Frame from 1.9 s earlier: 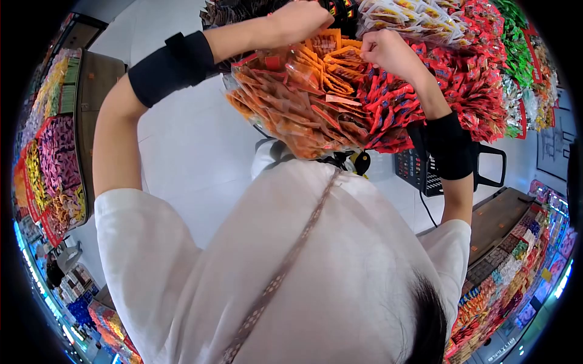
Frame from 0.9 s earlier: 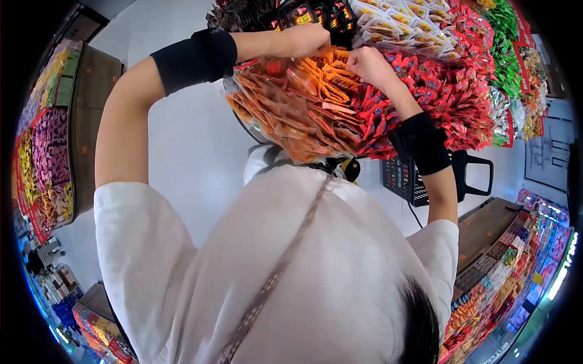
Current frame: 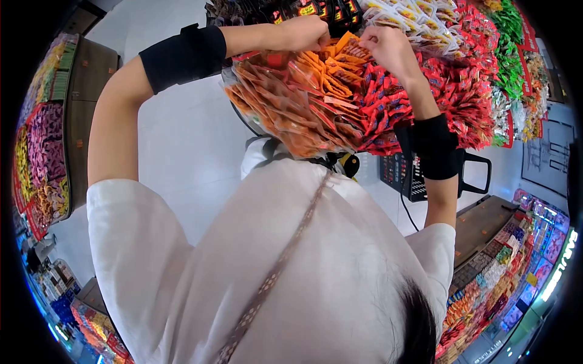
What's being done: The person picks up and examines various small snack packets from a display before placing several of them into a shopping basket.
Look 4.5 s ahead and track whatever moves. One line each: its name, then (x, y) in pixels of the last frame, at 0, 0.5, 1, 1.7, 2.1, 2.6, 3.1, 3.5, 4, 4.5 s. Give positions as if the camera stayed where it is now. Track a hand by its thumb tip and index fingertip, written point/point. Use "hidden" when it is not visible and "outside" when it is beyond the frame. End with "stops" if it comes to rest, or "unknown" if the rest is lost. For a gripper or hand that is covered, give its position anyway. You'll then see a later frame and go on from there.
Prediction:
left hand: (317, 46)/(321, 44) (319, 46)/(321, 44) (322, 46)/(323, 43) (328, 39)/(330, 35) (284, 44)/(290, 32) (265, 64)/(266, 40) (266, 78)/(272, 51) (297, 86)/(299, 55) (405, 200)/(417, 177) (437, 224)/(449, 211)
right hand: (366, 42)/(364, 40) (360, 44)/(359, 41) (360, 48)/(359, 49) (376, 53)/(378, 44) (378, 102)/(377, 89) (370, 104)/(368, 89) (351, 110)/(351, 92) (388, 150)/(388, 131) (431, 246)/(427, 230) (438, 258)/(434, 244)

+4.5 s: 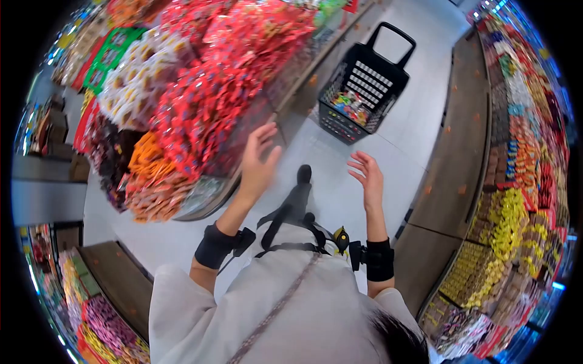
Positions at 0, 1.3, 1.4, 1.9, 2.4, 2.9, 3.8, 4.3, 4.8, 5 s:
left hand: (278, 149)/(271, 126) (362, 70)/(361, 63) (367, 75)/(365, 68) (364, 89)/(361, 86) (355, 101)/(354, 97) (351, 98)/(350, 96) (353, 92)/(352, 89) (354, 95)/(352, 97) (358, 99)/(358, 100) (359, 92)/(358, 92)
right hand: (374, 160)/(360, 153) (418, 95)/(409, 97) (419, 98)/(411, 100) (405, 105)/(399, 109) (386, 106)/(381, 108) (374, 102)/(370, 103) (369, 95)/(366, 95) (365, 98)/(363, 97) (371, 95)/(367, 95) (374, 95)/(371, 95)

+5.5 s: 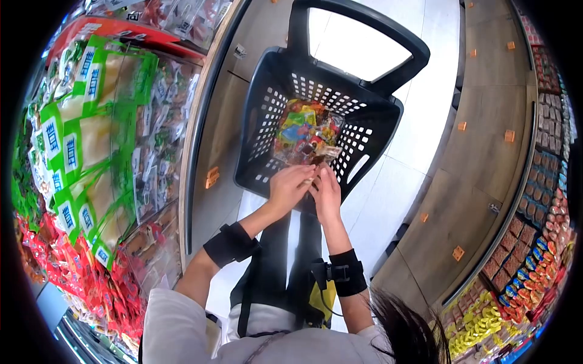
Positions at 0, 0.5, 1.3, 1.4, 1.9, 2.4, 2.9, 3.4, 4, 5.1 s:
clear snack packet with red and white label: (321, 154) (320, 169) (317, 176) (317, 176) (322, 176) (303, 161) (300, 146) (301, 141) hidden hidden
clear snack pouch with orange ends: hidden hidden hidden hidden hidden hidden (316, 110) (316, 110) (322, 111) (315, 161)
left hand: (309, 179)/(313, 172) (302, 191)/(301, 177) (303, 175)/(303, 172) (303, 175)/(304, 172) (306, 175)/(307, 172) (289, 163)/(289, 162) (291, 144)/(291, 143) (304, 129)/(304, 124) (321, 114)/(327, 110) (291, 140)/(290, 137)
right hand: (325, 170)/(321, 163) (330, 176)/(327, 166) (325, 178)/(324, 170) (325, 179)/(324, 171) (328, 179)/(328, 172) (331, 184)/(329, 179) (316, 173)/(313, 169) (309, 167)/(306, 162) unknown

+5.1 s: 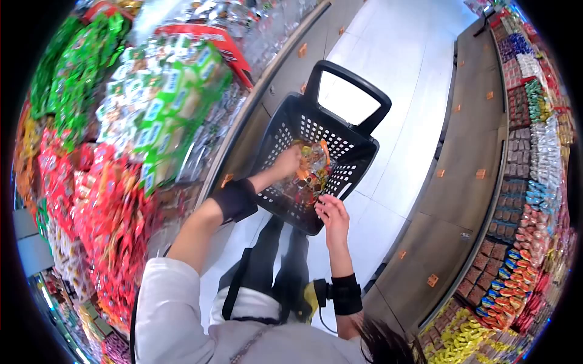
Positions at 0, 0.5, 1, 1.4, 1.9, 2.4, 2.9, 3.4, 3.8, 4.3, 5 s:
clear snack pouch with orange ends: (314, 162) (248, 295) outside outside (185, 352) (92, 277) (132, 257) (425, 284) (523, 254) (534, 139) outside
left hand: (298, 156)/(297, 154) (232, 234)/(231, 235) (209, 332)/(209, 323) (191, 316)/(180, 280) (210, 284)/(205, 253) (186, 270)/(163, 212) (182, 206)/(189, 180) (372, 219)/(370, 198) (483, 214)/(479, 191) (491, 124)/(487, 111) (432, 9)/(419, 1)
right hand: (332, 204)/(327, 197) (366, 222)/(337, 206) (254, 338)/(242, 317) (269, 333)/(274, 318) (264, 288)/(278, 267) (205, 231)/(204, 224) (242, 224)/(239, 198) (450, 236)/(451, 212) (510, 217)/(509, 200) (510, 131)/(502, 114) (444, 1)/outside

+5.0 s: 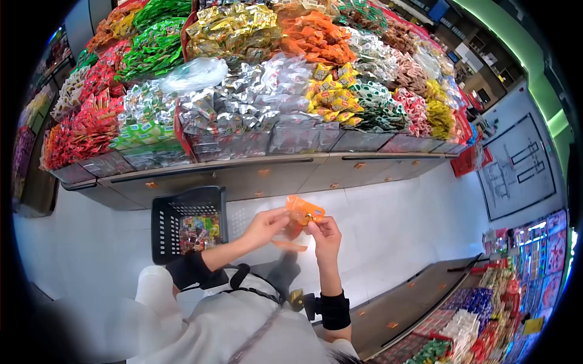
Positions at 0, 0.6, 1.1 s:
clear snack pouch with orange ends: (297, 224) (349, 154) (349, 70)
left hand: (286, 220)/(292, 208) (343, 162)/(339, 153) (343, 76)/(343, 69)
right hand: (312, 223)/(314, 220) (359, 155)/(359, 146) (355, 74)/(353, 67)

